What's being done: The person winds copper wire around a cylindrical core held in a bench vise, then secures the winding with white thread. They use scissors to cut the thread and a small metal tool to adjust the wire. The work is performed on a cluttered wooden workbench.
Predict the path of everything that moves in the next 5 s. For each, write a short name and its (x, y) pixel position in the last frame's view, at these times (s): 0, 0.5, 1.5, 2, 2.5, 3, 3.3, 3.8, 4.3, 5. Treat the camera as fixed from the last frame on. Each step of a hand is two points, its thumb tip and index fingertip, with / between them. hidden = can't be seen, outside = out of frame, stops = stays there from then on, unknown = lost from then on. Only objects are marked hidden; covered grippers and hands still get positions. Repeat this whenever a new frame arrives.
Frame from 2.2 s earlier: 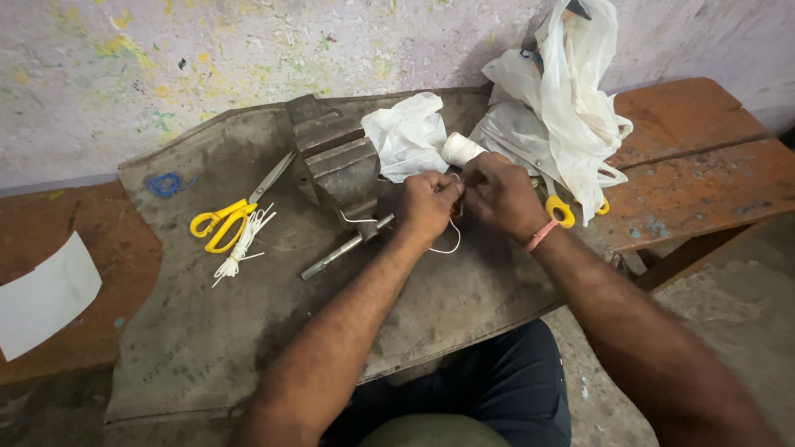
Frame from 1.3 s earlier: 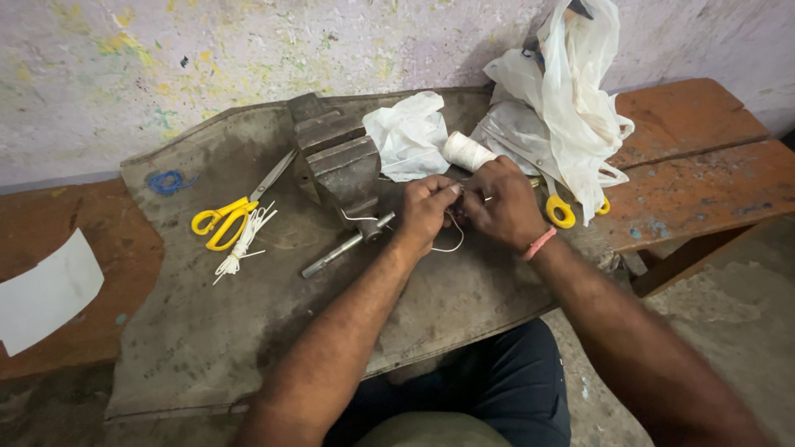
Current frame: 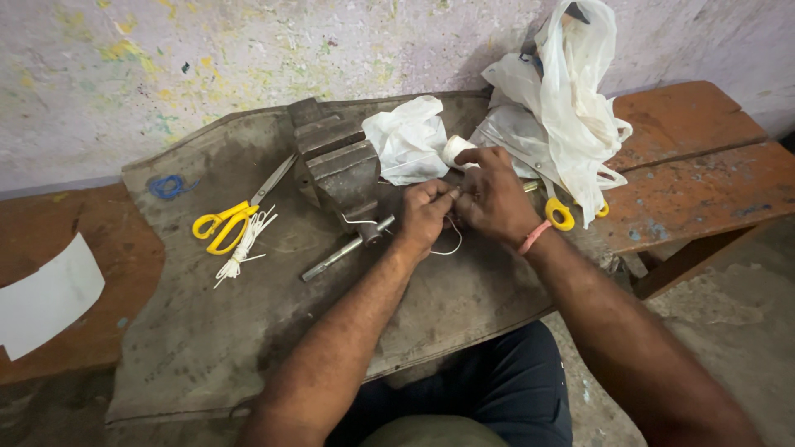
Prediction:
copper-wound motor stator: (455, 214) (460, 212) (467, 211) (465, 201) (465, 201) (462, 200) (476, 198) (464, 203) (461, 205) (460, 208)
length of white cord: (458, 246) (459, 244) (462, 245) (455, 243) (465, 229) (463, 255) (478, 247) (476, 243) (473, 240) (467, 240)
left hand: (456, 191)/(459, 198) (457, 192)/(461, 195) (461, 196)/(464, 199) (449, 195)/(445, 201) (470, 239)/(464, 227) (458, 272)/(459, 265) (463, 245)/(430, 193) (472, 228)/(454, 184) (470, 231)/(456, 177) (467, 233)/(457, 177)
right hand: (467, 198)/(465, 177) (476, 198)/(474, 185) (481, 198)/(480, 198) (507, 187)/(515, 182) (505, 184)/(508, 181) (446, 203)/(470, 180) (485, 187)/(476, 190) (481, 194)/(494, 171) (471, 197)/(461, 171) (467, 193)/(469, 177)

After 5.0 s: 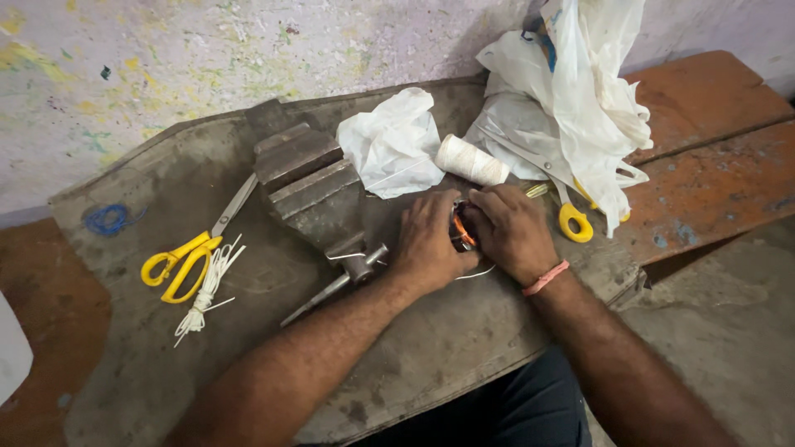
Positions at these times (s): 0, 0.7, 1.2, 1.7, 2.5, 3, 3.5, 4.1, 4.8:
copper-wound motor stator: (463, 227) (464, 226) (464, 226) (473, 218) (480, 216) (471, 225) stops
left hand: (472, 254)/(457, 192) (473, 254)/(459, 193) (474, 255)/(458, 193) (474, 247)/(462, 185) (489, 244)/(470, 183) (463, 213)/(458, 200) (464, 211)/(460, 203) (458, 210)/(459, 201) (454, 208)/(457, 199)
right hand: (471, 212)/(472, 194) (476, 209)/(476, 204) (480, 214)/(477, 199) (488, 214)/(492, 186) (490, 213)/(490, 193) (478, 221)/(483, 203) (479, 216)/(476, 203) (480, 216)/(479, 202) (476, 223)/(475, 194)

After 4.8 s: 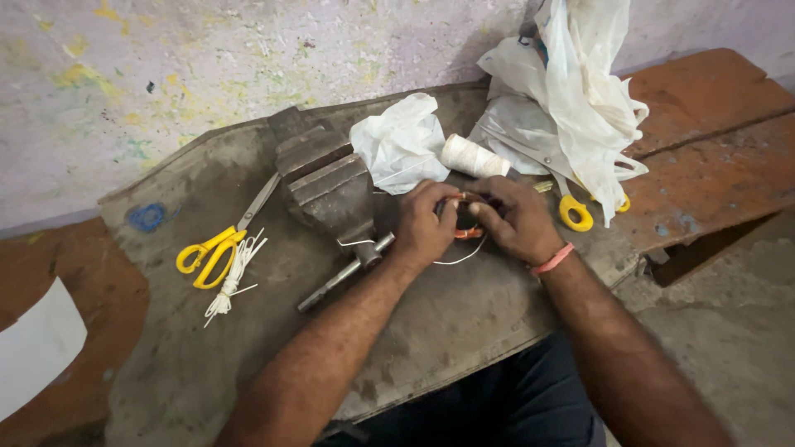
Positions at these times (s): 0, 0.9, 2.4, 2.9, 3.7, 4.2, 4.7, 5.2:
copper-wound motor stator: (467, 217) (482, 203) (462, 211) (471, 199) (471, 210) (465, 214) (463, 207) (465, 203)
length of white cord: (468, 256) (456, 240) (438, 213) (467, 210) (468, 262) (466, 261) (466, 257) (474, 256)
left hand: (454, 200)/(456, 191) (458, 205)/(456, 188) (469, 218)/(456, 178) (458, 201)/(452, 167) (454, 207)/(466, 167) (453, 207)/(464, 165) (447, 203)/(451, 159) (451, 198)/(452, 185)
right hand: (474, 213)/(473, 185) (470, 239)/(479, 173) (526, 215)/(484, 162) (489, 234)/(491, 193) (493, 227)/(501, 207) (472, 189)/(477, 191) (491, 208)/(494, 197) (473, 231)/(493, 174)

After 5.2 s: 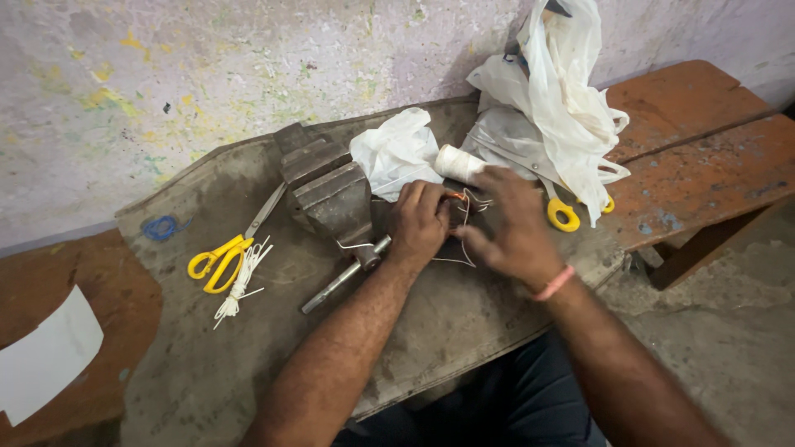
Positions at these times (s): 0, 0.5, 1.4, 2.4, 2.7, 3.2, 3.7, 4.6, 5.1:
copper-wound motor stator: (457, 209) (451, 205) (453, 206) (434, 204) stops
large yellow-handled scissors: (548, 185) (548, 185) (548, 185) (548, 185) (547, 184) (543, 183) (534, 222) (492, 219) (493, 220)
length of white cord: (467, 258) (473, 261) (484, 255) (460, 239) (461, 244) (455, 241) stops
left hand: (445, 204)/(445, 192) (454, 204)/(439, 186) (455, 230)/(447, 169) (442, 229)/(452, 220) (437, 240)/(440, 234) (435, 232)/(429, 220) (431, 231)/(427, 225) (433, 235)/(431, 231) (431, 239)/(432, 229)
right hand: (465, 234)/(481, 180) (463, 199)/(465, 192) (479, 226)/(480, 221) (577, 193)/(594, 172) (589, 206)/(596, 192) (555, 212)/(558, 173) (574, 266)/(561, 206) (540, 248)/(515, 208) (545, 246)/(512, 207)

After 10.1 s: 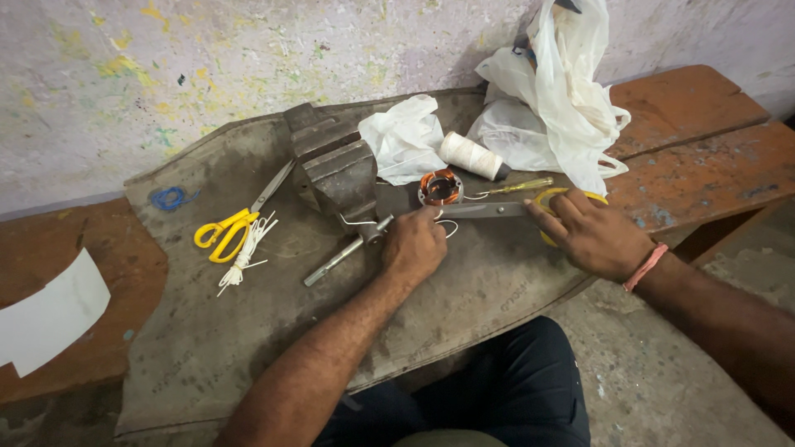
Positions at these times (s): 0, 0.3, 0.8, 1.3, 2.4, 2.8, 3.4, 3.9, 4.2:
large yellow-handled scissors: (507, 209) (502, 210) (499, 210) (498, 205) (494, 208) (492, 212) (564, 186) (552, 178) (552, 178)
length of white cord: (453, 226) (455, 227) (454, 226) (454, 227) (454, 228) (455, 229) (455, 225) (452, 260) (452, 260)
left hand: (437, 224)/(437, 211) (437, 223)/(436, 214) (438, 223)/(437, 211) (438, 223)/(436, 215) (438, 227)/(437, 214) (438, 224)/(437, 221) (474, 253)/(469, 234) (431, 215)/(434, 199) (436, 218)/(438, 205)
right hand: (556, 237)/(527, 198) (542, 241)/(519, 196) (547, 244)/(517, 199) (542, 244)/(518, 197) (536, 239)/(514, 199) (532, 242)/(511, 202) (572, 209)/(580, 185) (478, 211)/(478, 178) (446, 217)/(437, 188)

